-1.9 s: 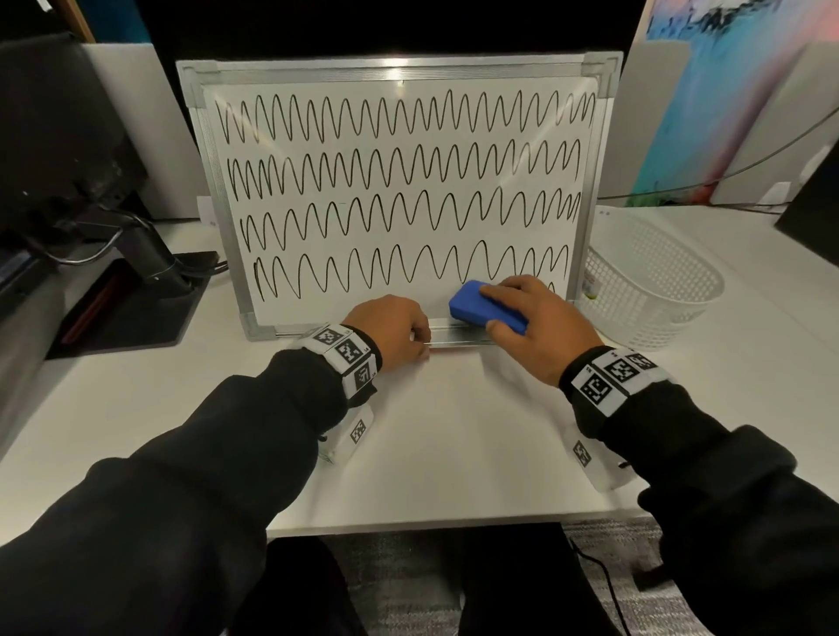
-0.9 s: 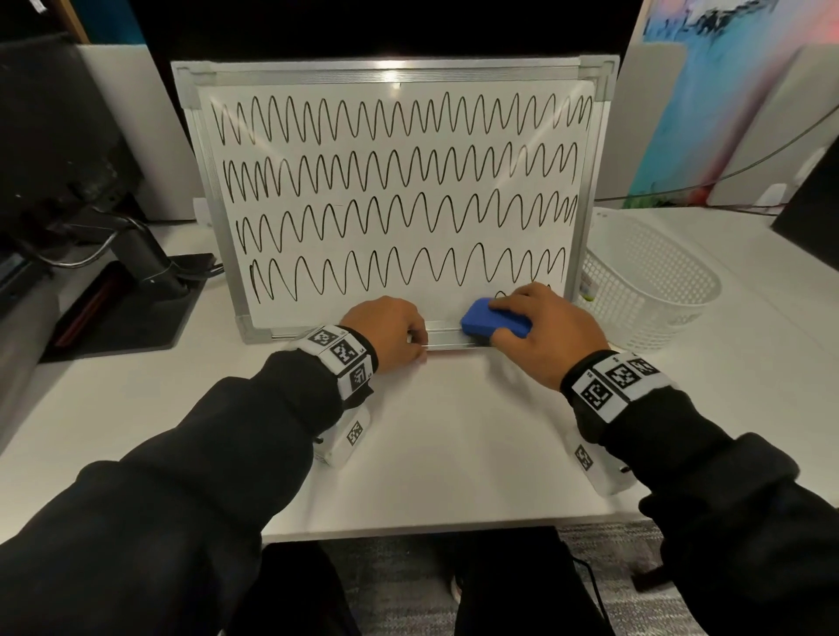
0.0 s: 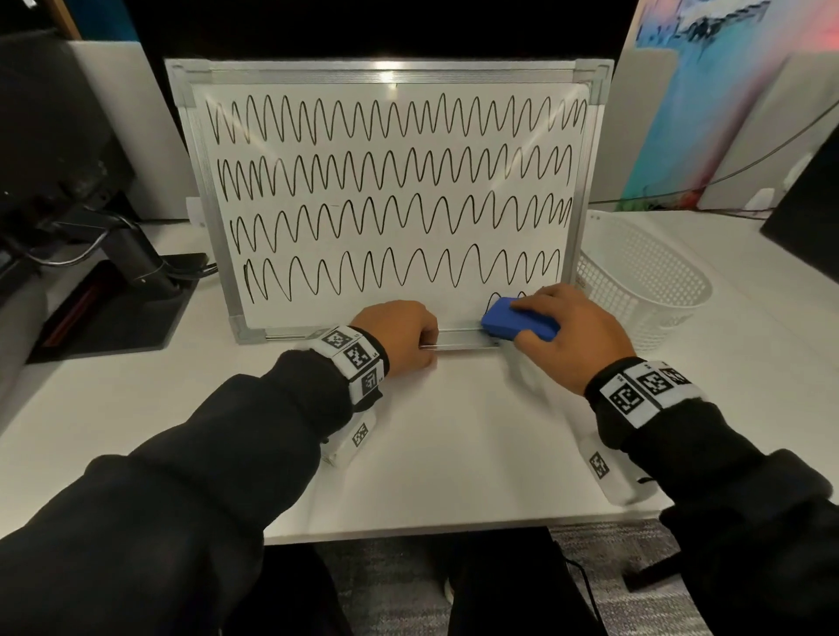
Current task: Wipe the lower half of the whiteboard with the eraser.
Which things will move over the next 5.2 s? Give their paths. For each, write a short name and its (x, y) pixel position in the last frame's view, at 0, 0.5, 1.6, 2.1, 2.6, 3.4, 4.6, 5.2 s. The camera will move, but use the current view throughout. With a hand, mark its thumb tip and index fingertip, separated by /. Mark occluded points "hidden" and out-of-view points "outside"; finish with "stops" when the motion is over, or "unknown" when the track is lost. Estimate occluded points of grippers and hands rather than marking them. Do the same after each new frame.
blue whiteboard eraser: (519, 321) (502, 325) (514, 319) (518, 325) (526, 325) (523, 332) (555, 316) (554, 310)
left hand: (436, 353)/(432, 344) (444, 347)/(446, 341) (448, 349)/(442, 343) (450, 345)/(463, 338) (468, 346)/(474, 341) stops
right hand: (520, 330)/(515, 302) (504, 340)/(498, 303) (513, 331)/(512, 298) (517, 333)/(515, 304) (524, 335)/(525, 304) (523, 339)/(521, 308) (554, 323)/(557, 292) (554, 320)/(558, 288)

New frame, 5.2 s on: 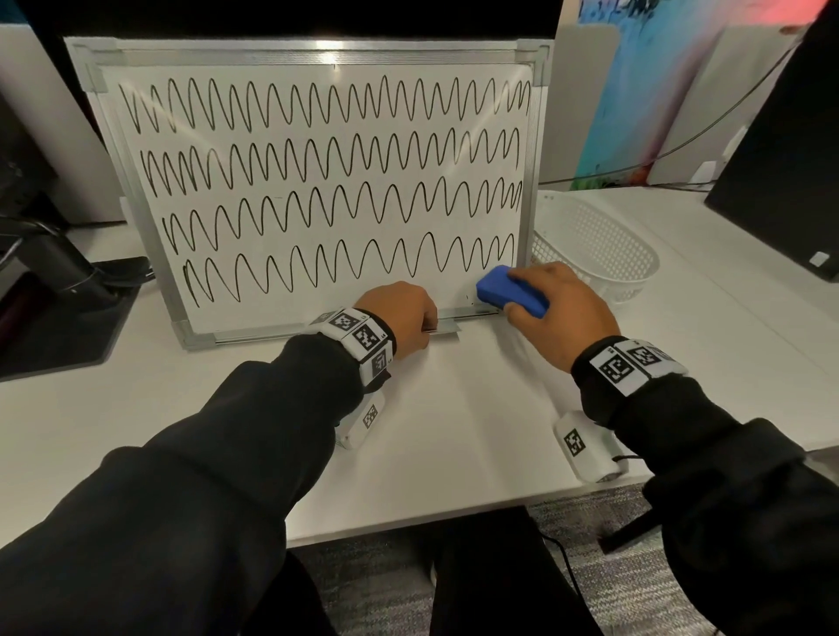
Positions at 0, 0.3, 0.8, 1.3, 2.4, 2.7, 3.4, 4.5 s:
blue whiteboard eraser: (511, 292) (519, 298) (515, 313) (475, 310) (511, 308) (496, 298) (492, 294) (435, 270)
left hand: (428, 329)/(433, 325) (426, 326)/(434, 325) (426, 328)/(434, 326) (428, 327)/(435, 324) (428, 324)/(436, 322) (428, 324)/(435, 322) (426, 325)/(435, 323) (422, 294)/(407, 318)
right hand: (512, 303)/(514, 270) (518, 306)/(521, 275) (513, 321)/(512, 291) (474, 318)/(471, 290) (506, 313)/(507, 290) (493, 309)/(491, 282) (510, 317)/(486, 274) (449, 290)/(441, 244)

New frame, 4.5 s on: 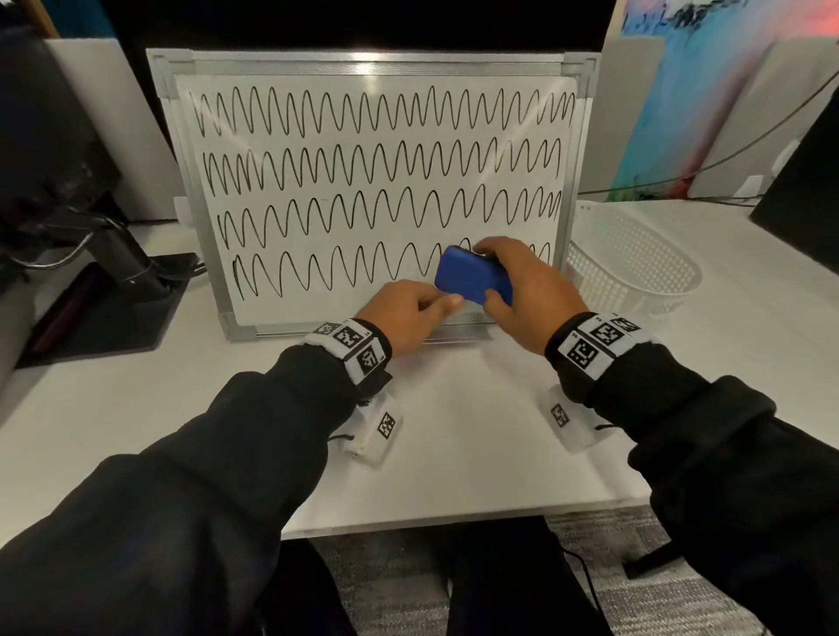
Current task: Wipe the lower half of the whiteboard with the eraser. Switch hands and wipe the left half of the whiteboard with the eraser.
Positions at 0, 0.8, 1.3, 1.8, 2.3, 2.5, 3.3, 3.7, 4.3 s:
blue whiteboard eraser: (473, 275) (234, 289) (219, 296) (212, 285) (208, 279) (217, 287) (213, 273) (232, 292) (216, 275)
left hand: (459, 298)/(442, 321) (247, 313)/(219, 265) (205, 322)/(207, 272) (206, 316)/(194, 266) (197, 308)/(190, 259) (203, 313)/(199, 264) (206, 302)/(195, 251) (220, 313)/(217, 263) (210, 305)/(201, 254)
right hand: (486, 295)/(481, 249) (319, 352)/(310, 329) (312, 357)/(307, 342) (312, 359)/(307, 347) (312, 359)/(310, 349) stops

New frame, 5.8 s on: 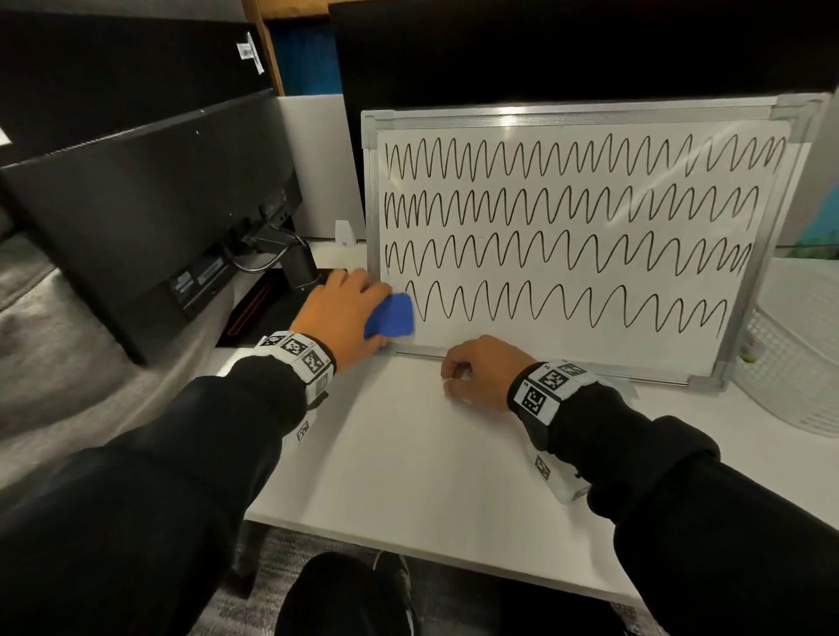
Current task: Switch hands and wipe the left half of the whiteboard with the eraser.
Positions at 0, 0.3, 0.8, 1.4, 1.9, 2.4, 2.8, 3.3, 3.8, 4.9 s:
blue whiteboard eraser: (389, 316) (389, 324) (394, 302) (388, 295) (381, 297) (393, 297) (396, 312) (399, 304) (420, 304) (433, 322)
left hand: (381, 338)/(381, 292) (379, 343)/(383, 296) (389, 324)/(387, 277) (383, 316)/(380, 273) (368, 320)/(376, 278) (389, 318)/(388, 275) (393, 334)/(395, 290) (395, 329)/(388, 290) (428, 328)/(404, 295) (429, 344)/(429, 301)

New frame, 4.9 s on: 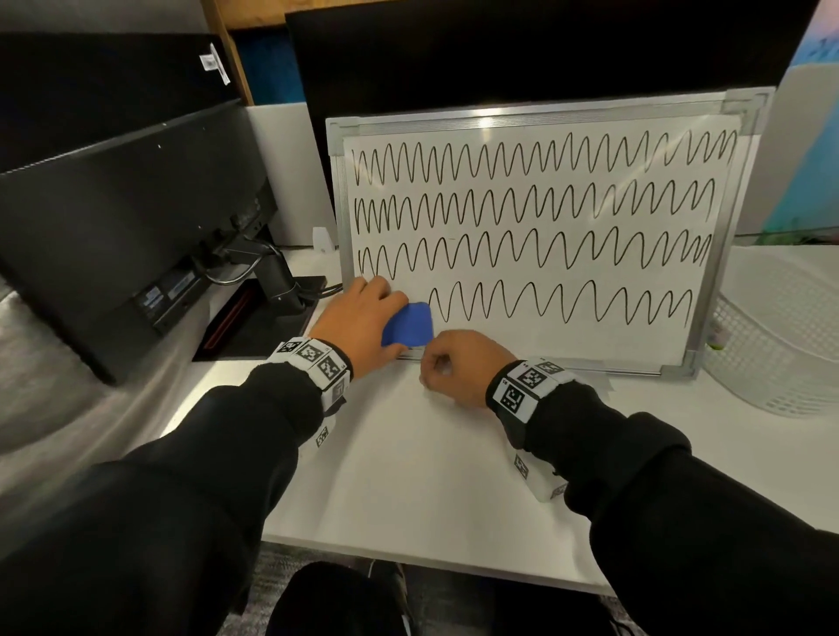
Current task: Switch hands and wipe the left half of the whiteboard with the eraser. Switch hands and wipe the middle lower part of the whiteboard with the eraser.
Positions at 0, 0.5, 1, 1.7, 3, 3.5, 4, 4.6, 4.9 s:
blue whiteboard eraser: (408, 325) (426, 330) (464, 325) (441, 321) (494, 306) (501, 312) (496, 325) (507, 323) (511, 332)
left hand: (405, 347)/(403, 304) (427, 347)/(419, 288) (331, 299)/(346, 307) (340, 313)/(352, 320) stops
right hand: (423, 373)/(427, 374) (440, 356)/(437, 294) (480, 356)/(465, 291) (459, 349)/(431, 309) (508, 334)/(483, 292) (514, 341)/(489, 300) (510, 355)/(482, 316) (514, 352)/(494, 311) (525, 358)/(497, 320)

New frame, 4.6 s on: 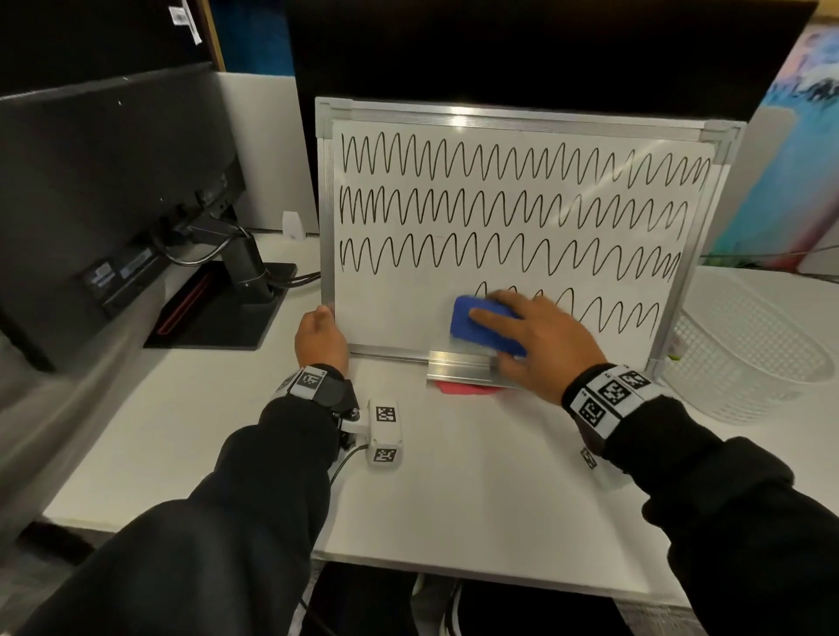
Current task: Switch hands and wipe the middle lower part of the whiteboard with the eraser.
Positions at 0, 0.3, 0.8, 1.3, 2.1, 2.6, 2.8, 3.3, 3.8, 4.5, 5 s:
blue whiteboard eraser: (489, 325) (492, 334) (506, 308) (522, 304) (534, 311) (537, 315) (532, 328) (548, 335) (562, 335) (572, 310) (584, 316)
left hand: (319, 305)/(331, 312) (320, 306)/(332, 311) (319, 308)/(331, 312) (319, 307)/(331, 313) (319, 308)/(322, 308) (503, 367)/(496, 366) (512, 394)/(501, 387) (508, 389)/(502, 390) (506, 384)/(505, 387) (503, 385)/(503, 386) (526, 390)/(525, 383)
right hand: (495, 355)/(477, 313) (504, 361)/(479, 322) (517, 343)/(496, 297) (533, 338)/(512, 293) (544, 344)/(521, 299) (550, 348)/(525, 303) (547, 358)/(519, 314) (563, 363)/(534, 321) (575, 365)/(549, 319) (579, 348)/(558, 300) (594, 355)/(572, 305)

